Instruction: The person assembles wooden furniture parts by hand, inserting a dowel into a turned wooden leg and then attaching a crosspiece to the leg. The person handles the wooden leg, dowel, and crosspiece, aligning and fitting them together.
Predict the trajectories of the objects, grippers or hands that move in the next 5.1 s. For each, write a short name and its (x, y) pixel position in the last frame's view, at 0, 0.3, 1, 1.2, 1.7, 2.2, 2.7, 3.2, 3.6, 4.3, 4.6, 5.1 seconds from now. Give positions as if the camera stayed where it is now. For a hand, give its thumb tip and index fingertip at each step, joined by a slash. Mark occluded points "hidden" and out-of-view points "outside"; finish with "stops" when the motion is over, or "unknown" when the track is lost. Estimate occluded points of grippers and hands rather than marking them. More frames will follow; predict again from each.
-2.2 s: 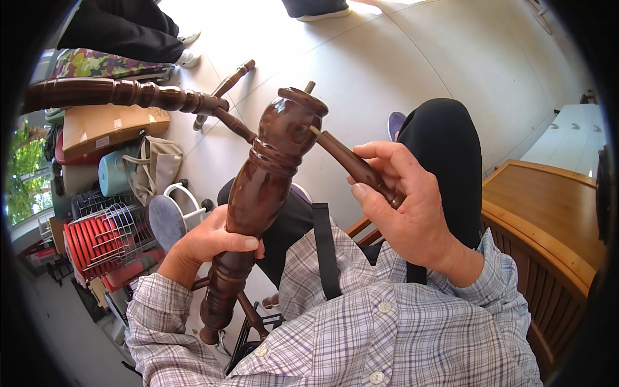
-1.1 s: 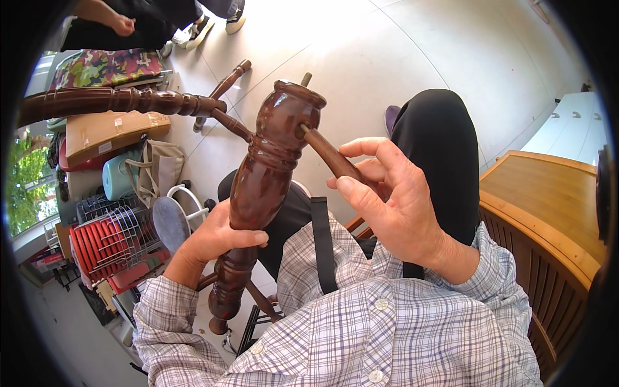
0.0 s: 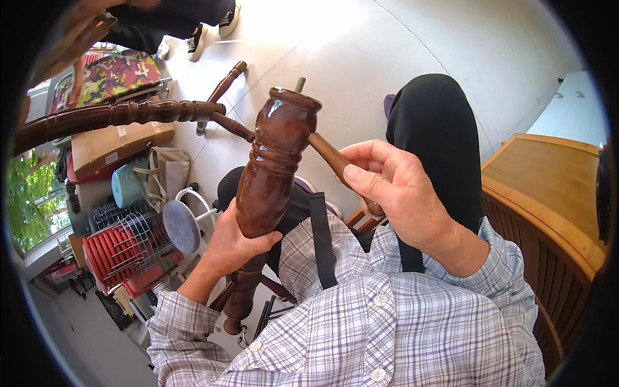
thick turned dark wooden post: (263, 198) (266, 197) (272, 198) (273, 197) (272, 197) (272, 198) (272, 197) (272, 197) (272, 197) (273, 197) (272, 198) (281, 196)
short wooden peg with knob end: (342, 168) (349, 169) (353, 174) (355, 174) (352, 172) (354, 166) (356, 168) (352, 172) (351, 165) (354, 167) (354, 175) (362, 173)
right hand: (348, 165)/(340, 160) (358, 153)/(341, 159) (351, 156)/(348, 178) (348, 151)/(345, 167) (341, 161)/(340, 172) (340, 166)/(346, 161) (340, 162)/(348, 155) (342, 151)/(337, 166) (337, 163)/(345, 159) (338, 158)/(344, 163) (345, 144)/(336, 162) (350, 153)/(343, 159)

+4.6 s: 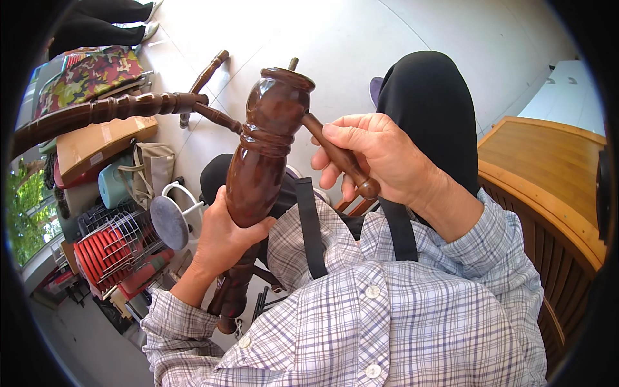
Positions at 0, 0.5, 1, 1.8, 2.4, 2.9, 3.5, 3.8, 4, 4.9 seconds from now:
thick turned dark wooden post: (254, 186) (264, 184) (270, 182) (244, 181) (250, 181) (251, 182) (253, 183) (254, 183) (254, 184) (258, 186)
short wooden peg with knob end: (339, 156) (348, 155) (346, 151) (327, 154) (330, 153) (332, 153) (335, 155) (331, 155) (332, 161) (336, 155)
right hand: (328, 123)/(319, 143) (334, 134)/(327, 141) (325, 146)/(333, 145) (317, 135)/(316, 156) (325, 130)/(311, 150) (329, 124)/(311, 141) (318, 133)/(313, 144) (324, 122)/(303, 143) (313, 130)/(308, 140) (314, 151)/(328, 133)

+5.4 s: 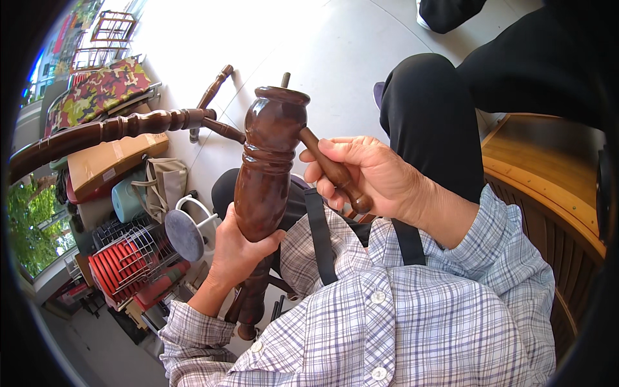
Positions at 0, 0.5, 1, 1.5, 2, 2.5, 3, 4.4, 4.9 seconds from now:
thick turned dark wooden post: (261, 198) (263, 198) (265, 199) (265, 198) (275, 197) (272, 197) (244, 198) (258, 199) (267, 192)
short wooden peg with knob end: (333, 168) (337, 173) (337, 170) (338, 170) (347, 168) (345, 172) (287, 172) (326, 167) (348, 151)
left hand: (282, 233)/(257, 207) (283, 234)/(258, 207) (283, 233)/(259, 207) (284, 234)/(259, 205) (290, 234)/(262, 207) (287, 236)/(263, 205) (264, 238)/(262, 220) (279, 236)/(262, 202) (285, 228)/(268, 195)
right hand: (326, 139)/(309, 160) (326, 142)/(311, 161) (313, 160)/(317, 154) (316, 162)/(319, 158) (332, 155)/(331, 155) (314, 162)/(321, 151) (319, 142)/(298, 177) (335, 122)/(294, 157) (309, 195)/(311, 173)

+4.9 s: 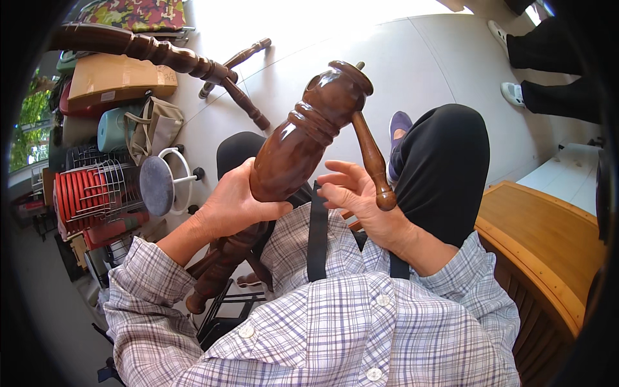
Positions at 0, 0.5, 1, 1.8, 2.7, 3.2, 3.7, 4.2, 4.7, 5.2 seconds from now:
thick turned dark wooden post: (281, 167) (286, 174) (266, 177) (264, 172) (222, 156) (211, 156) (242, 156) (255, 157) (261, 157) (255, 157)
short wooden peg with knob end: (371, 158) (381, 177) (354, 160) (355, 158) (250, 137) (230, 124) (294, 134) (339, 138) (343, 125) (337, 124)
left hand: (289, 207)/(278, 170) (295, 214)/(269, 176) (273, 208)/(250, 165) (256, 228)/(238, 176) (230, 212)/(236, 181) (226, 204)/(235, 177) (247, 203)/(246, 167) (257, 202)/(242, 174) stops
right hand: (329, 183)/(327, 165) (294, 164)/(286, 156) (290, 142)/(275, 138) (277, 143)/(271, 139) (235, 177)/(263, 136) (236, 175)/(259, 134) (257, 172)/(262, 148) (359, 118)/(347, 113) (329, 117)/(322, 123) (346, 105)/(309, 106)

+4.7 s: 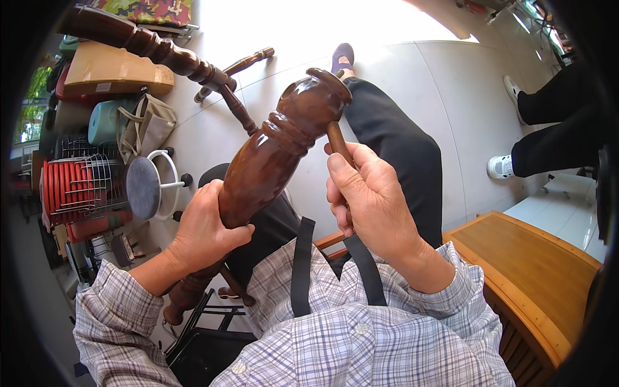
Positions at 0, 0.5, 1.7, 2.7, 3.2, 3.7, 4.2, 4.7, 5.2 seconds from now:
thick turned dark wooden post: (253, 181) (248, 180) (248, 183) (276, 180) (284, 175) stops
short wooden peg with knob end: (345, 163) (340, 162) (339, 170) (376, 190) (390, 189) (390, 191) stops
left hand: (249, 229)/(232, 198) (246, 229)/(229, 197) (248, 230)/(229, 200) (265, 226)/(247, 189) (271, 225)/(256, 190) stops
right hand: (334, 154)/(323, 155) (351, 142)/(313, 140) (352, 145)/(316, 153) (377, 165)/(352, 175) (400, 165)/(376, 171) (400, 172)/(375, 171) (392, 177)/(381, 182) (394, 179)/(379, 187) (395, 175)/(374, 185)

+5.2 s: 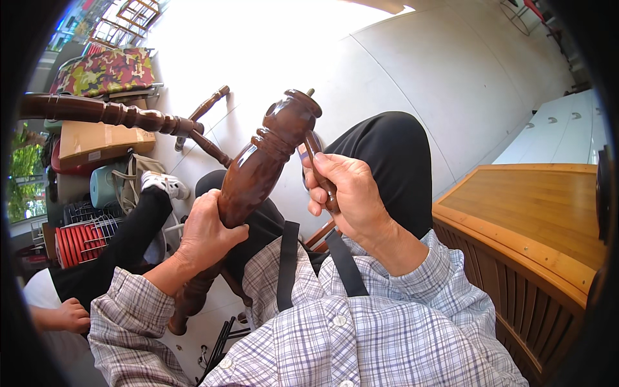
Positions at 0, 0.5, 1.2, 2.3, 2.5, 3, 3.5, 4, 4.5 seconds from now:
thick turned dark wooden post: (247, 187) (246, 186) (240, 188) (239, 190) stops
short wooden peg with knob end: (322, 173) (321, 171) (317, 166) (314, 165) (307, 167) stops
right hand: (320, 154)/(306, 169) (318, 152)/(307, 168) (315, 141)/(294, 152) (302, 157)/(303, 170) (313, 149)/(287, 166) (303, 153)/(298, 165) (311, 147)/(285, 158) (306, 144)/(283, 159) (300, 145)/(284, 161)

